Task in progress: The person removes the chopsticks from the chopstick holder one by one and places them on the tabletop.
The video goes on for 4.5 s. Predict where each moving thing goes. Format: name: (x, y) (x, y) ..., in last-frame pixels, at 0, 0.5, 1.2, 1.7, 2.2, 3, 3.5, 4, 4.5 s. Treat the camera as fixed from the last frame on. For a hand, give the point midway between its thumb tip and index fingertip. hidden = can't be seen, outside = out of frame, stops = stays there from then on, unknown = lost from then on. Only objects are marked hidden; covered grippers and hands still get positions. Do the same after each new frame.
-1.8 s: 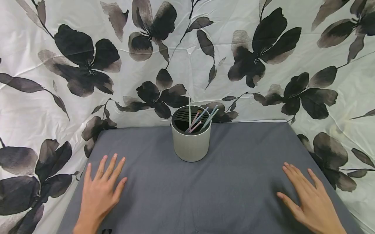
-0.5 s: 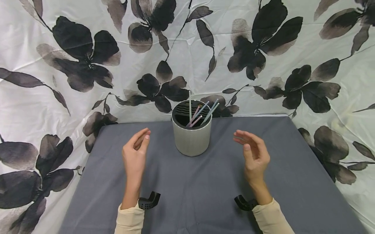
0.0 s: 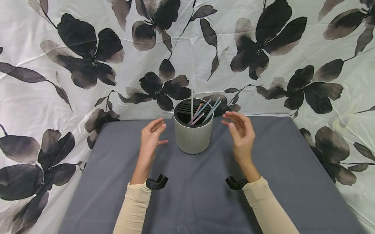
blue chopstick: (212, 110) (212, 110) (211, 109) (213, 103) (220, 93) (253, 73) (244, 109) (242, 136) (247, 152)
left hand: (168, 121) (175, 113) (179, 111) stops
right hand: (236, 118) (221, 106) (215, 107) (219, 98) (230, 81) (267, 55) (252, 90) (245, 117) (248, 132)

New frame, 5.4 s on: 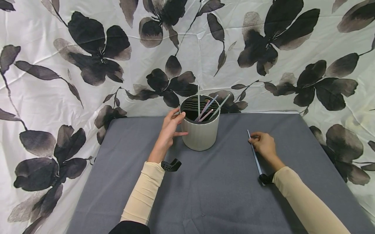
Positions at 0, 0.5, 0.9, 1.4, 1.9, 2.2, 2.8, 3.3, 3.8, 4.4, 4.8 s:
pale green chopstick: (220, 107) (220, 107) (220, 107) (220, 107) (220, 107) (219, 105) (221, 102) (239, 87) (240, 103) (226, 136) (223, 145)
right hand: (255, 138) (255, 138) (254, 125) (246, 107) (229, 103) (225, 105) (230, 94) (255, 74) (254, 86) (233, 118) (227, 130)

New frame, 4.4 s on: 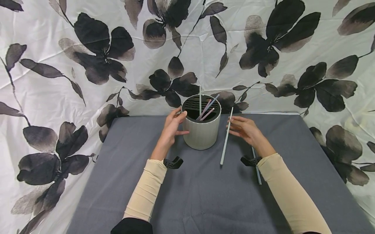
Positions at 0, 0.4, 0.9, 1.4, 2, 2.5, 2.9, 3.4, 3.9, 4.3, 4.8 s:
pale green chopstick: (227, 136) (224, 145) (224, 150) stops
blue chopstick: (210, 104) (210, 104) (210, 104) (210, 104) (210, 104) (210, 104) (210, 104) (210, 105) (210, 106) (212, 104) (226, 93)
right hand: (234, 119) (228, 130) (228, 135) (229, 136) (229, 118) (229, 106) (223, 102) (215, 105) (214, 107) (219, 101) (237, 86)

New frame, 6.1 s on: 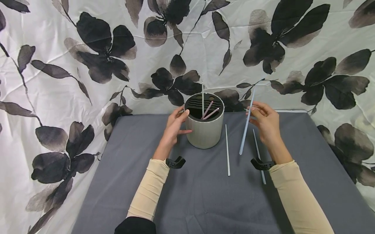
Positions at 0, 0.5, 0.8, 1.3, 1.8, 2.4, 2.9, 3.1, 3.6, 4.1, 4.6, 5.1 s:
blue chopstick: (247, 122) (244, 141) (242, 149) (239, 154) (240, 155) (244, 166) stops
pink chopstick: (212, 114) (212, 114) (212, 114) (212, 114) (212, 114) (212, 114) (212, 114) (212, 114) (211, 113) (219, 108) (234, 102) (253, 99)
right hand: (255, 105) (250, 125) (245, 133) (243, 138) (242, 138) (233, 126) (222, 118) (217, 117) (213, 118) (222, 110) (240, 99) (264, 92)

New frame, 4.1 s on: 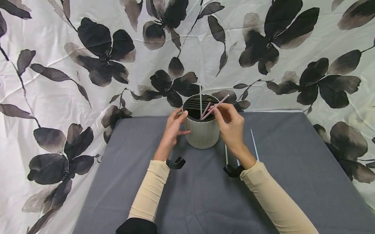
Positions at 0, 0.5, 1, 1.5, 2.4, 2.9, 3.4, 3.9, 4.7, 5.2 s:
pink chopstick: (216, 107) (230, 100) (248, 97) (251, 110) (248, 143) (245, 150) stops
right hand: (218, 109) (236, 98) (258, 90) (259, 99) (252, 130) (248, 139) (247, 141) (248, 139) (244, 131) (233, 118)

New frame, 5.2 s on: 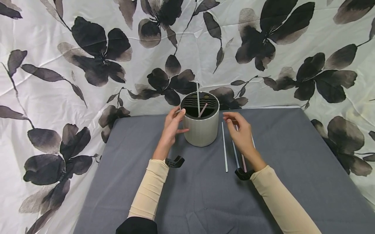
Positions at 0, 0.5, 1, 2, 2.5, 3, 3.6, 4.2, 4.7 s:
pink chopstick: (203, 110) (203, 110) (202, 109) (228, 105) (241, 106) (248, 124) (261, 142) (268, 149) (267, 152)
right hand: (230, 117) (208, 115) (205, 114) (233, 103) (247, 101) (253, 112) (262, 130) (268, 139) (269, 142)

